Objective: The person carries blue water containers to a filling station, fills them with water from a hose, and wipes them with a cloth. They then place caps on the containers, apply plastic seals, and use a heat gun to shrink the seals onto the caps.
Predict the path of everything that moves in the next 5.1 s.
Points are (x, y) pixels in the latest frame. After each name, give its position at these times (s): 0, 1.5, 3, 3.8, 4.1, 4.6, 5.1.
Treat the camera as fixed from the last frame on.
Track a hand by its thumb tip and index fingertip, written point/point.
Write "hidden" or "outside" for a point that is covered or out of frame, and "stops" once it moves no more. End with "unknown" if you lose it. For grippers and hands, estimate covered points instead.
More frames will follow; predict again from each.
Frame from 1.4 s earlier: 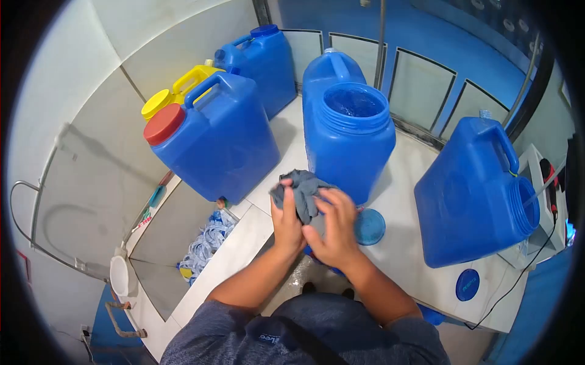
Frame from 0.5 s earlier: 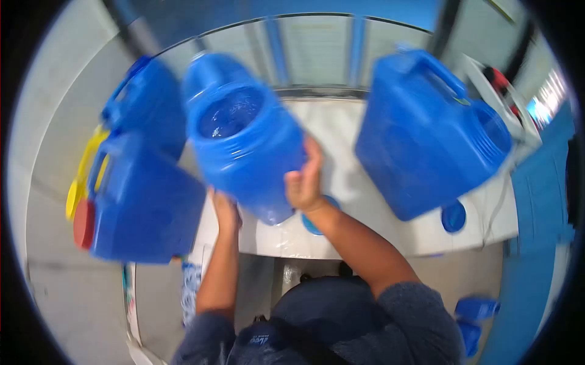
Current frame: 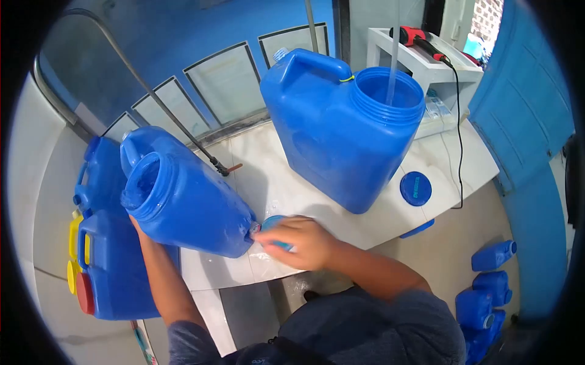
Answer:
blue water container with spigot: (187, 201) (185, 202) (182, 203) (204, 205) stops
grey cloth: hidden (264, 251) hidden (351, 275) (447, 254) (478, 238) (457, 252)
left hand: (143, 187)/(147, 176) (245, 248)/(258, 240) (165, 231)/(133, 217) (329, 272)/(323, 268) (447, 244)/(434, 241) (473, 242)/(461, 233) (374, 282)/(369, 273)
right hand: (272, 239)/(264, 224) (396, 201)/(392, 202) (206, 157)/(204, 162) (358, 261)/(350, 247) (460, 234)/(453, 216) (499, 206)/(487, 203) (513, 192)/(509, 173)

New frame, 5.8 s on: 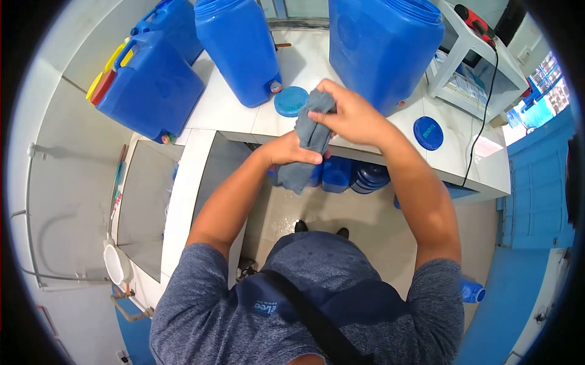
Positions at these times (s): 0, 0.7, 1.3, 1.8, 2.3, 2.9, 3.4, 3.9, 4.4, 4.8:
blue water container with spigot: (239, 50) (239, 50) (239, 50) (239, 50) (239, 50) (239, 50) (239, 50) (239, 50) (236, 36) (232, 30)
grey cloth: (309, 137) (400, 183) (488, 239) (509, 254) (523, 252) (516, 241) (509, 232) (398, 135) outside (262, 41)
left hand: (322, 161)/(330, 133) (386, 167)/(394, 200) (493, 218)/(490, 252) (506, 256)/(508, 250) (530, 252)/(525, 254) (518, 247)/(512, 243) (511, 224)/(508, 218) (389, 131)/(386, 123) (205, 28)/(191, 23) (205, 29)/(194, 23)
right hand: (313, 110)/(317, 97) (429, 161)/(438, 154) (487, 239)/(505, 245) (510, 258)/(513, 254) (517, 257)/(532, 254) (512, 250)/(512, 250) (502, 232)/(514, 225) (404, 134)/(402, 117) outside (250, 49)/(259, 37)

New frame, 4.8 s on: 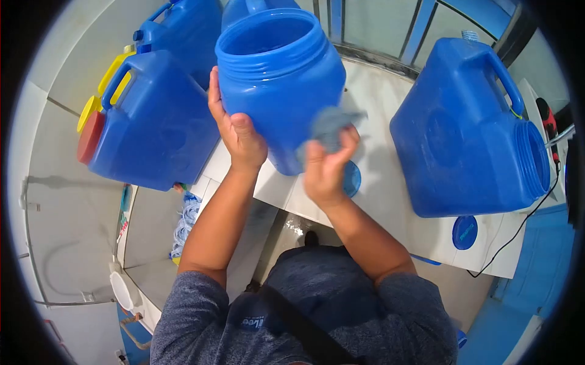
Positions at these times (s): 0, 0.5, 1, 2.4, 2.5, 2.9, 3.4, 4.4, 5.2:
grey cloth: (331, 130) (341, 44) (375, 173) (354, 205) (393, 166) (371, 166) (400, 185) hidden (562, 171)
teal screw cap: (350, 179) (350, 179) (342, 188) (401, 158) (404, 180) (363, 151) (297, 103) (318, 18) (232, 31)
left hand: (239, 115)/(215, 70) (309, 192)/(295, 167) (345, 210)/(338, 177) (419, 182)/(398, 102) (416, 185)/(406, 121) (336, 125)/(389, 125) (262, 230)/(172, 48) (326, 36)/outside (249, 1)/outside
right hand: (310, 138)/(328, 120) (338, 52)/(338, 40) (378, 165)/(379, 148) (397, 176)/(393, 158) (420, 163)/(416, 147) (377, 213)/(368, 213) (425, 195)/(429, 179) unknown

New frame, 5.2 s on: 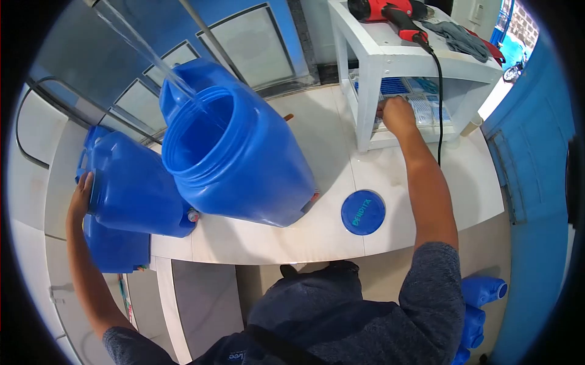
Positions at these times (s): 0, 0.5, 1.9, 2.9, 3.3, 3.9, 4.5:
printed plastic seal band: hidden (269, 264) (213, 232) (187, 240) (133, 256) (68, 198) (79, 198)
printed plastic seal band: hidden (298, 208) (401, 114) hidden hidden hidden hidden
left hand: (88, 172)/(85, 165) (215, 282)/(199, 247) (221, 240)/(224, 230) (185, 236)/(183, 223) (129, 258)/(121, 242) (73, 213)/(65, 207) (77, 214)/(77, 206)
right hand: (383, 109)/(382, 108) (287, 246)/(280, 234) (395, 98)/(402, 94) (229, 265)/(229, 249) (128, 243)/(137, 242) (61, 188)/(66, 178) (81, 189)/(90, 181)

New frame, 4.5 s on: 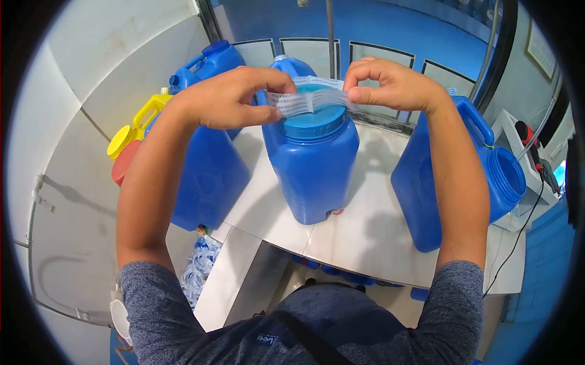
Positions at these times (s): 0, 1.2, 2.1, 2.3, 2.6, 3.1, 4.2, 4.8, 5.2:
printed plastic seal band: (311, 98) (328, 123) (321, 127) (322, 129) (321, 129) (321, 127) (310, 124) stops
red and black heat gun: (527, 139) (532, 139) (543, 284) (544, 262) (464, 232) (422, 224) (442, 208) (451, 215) (440, 217)
left hand: (275, 114)/(278, 102) (346, 129)/(344, 77) (281, 149)/(347, 80) (279, 137)/(350, 86) (282, 136)/(347, 91) (282, 135)/(346, 89) (346, 86)/(325, 63) (331, 77)/(307, 63) (332, 78)/(314, 61)
right hand: (347, 95)/(354, 98) (529, 144)/(536, 146) unknown

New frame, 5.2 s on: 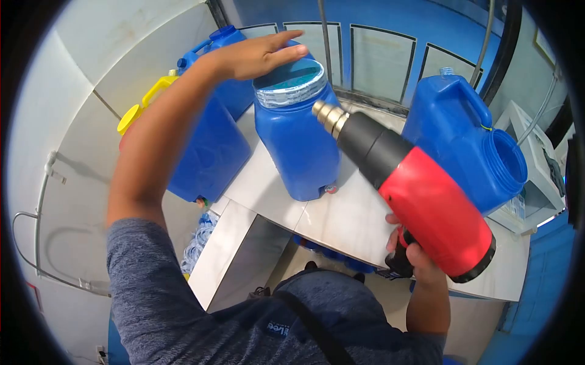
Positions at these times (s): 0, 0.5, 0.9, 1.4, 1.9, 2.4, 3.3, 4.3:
teal screw cap: (289, 78) (289, 78) (289, 78) (289, 78) (289, 78) (289, 78) (289, 78) (280, 88)
printed plastic seal band: (292, 94) (292, 94) (292, 94) (292, 94) (292, 94) (292, 94) (292, 94) (283, 109)
red and black heat gun: (416, 190) (427, 185) (421, 179) hidden (544, 146) stops
left hand: (305, 51)/(297, 39) (303, 52)/(296, 53) (300, 49)/(274, 61) (346, 37)/(351, 76) (236, 67)/(226, 35) (306, 85)/(270, 32) (285, 103)/(269, 48) (303, 63)/(291, 56)
right hand: (413, 247)/(406, 205) (417, 241)/(411, 201) (415, 232)/(404, 197) (548, 274)/(553, 239) (541, 153)/(548, 155) (483, 159)/(481, 148) (472, 164)/(471, 157) (455, 258)/(450, 272)

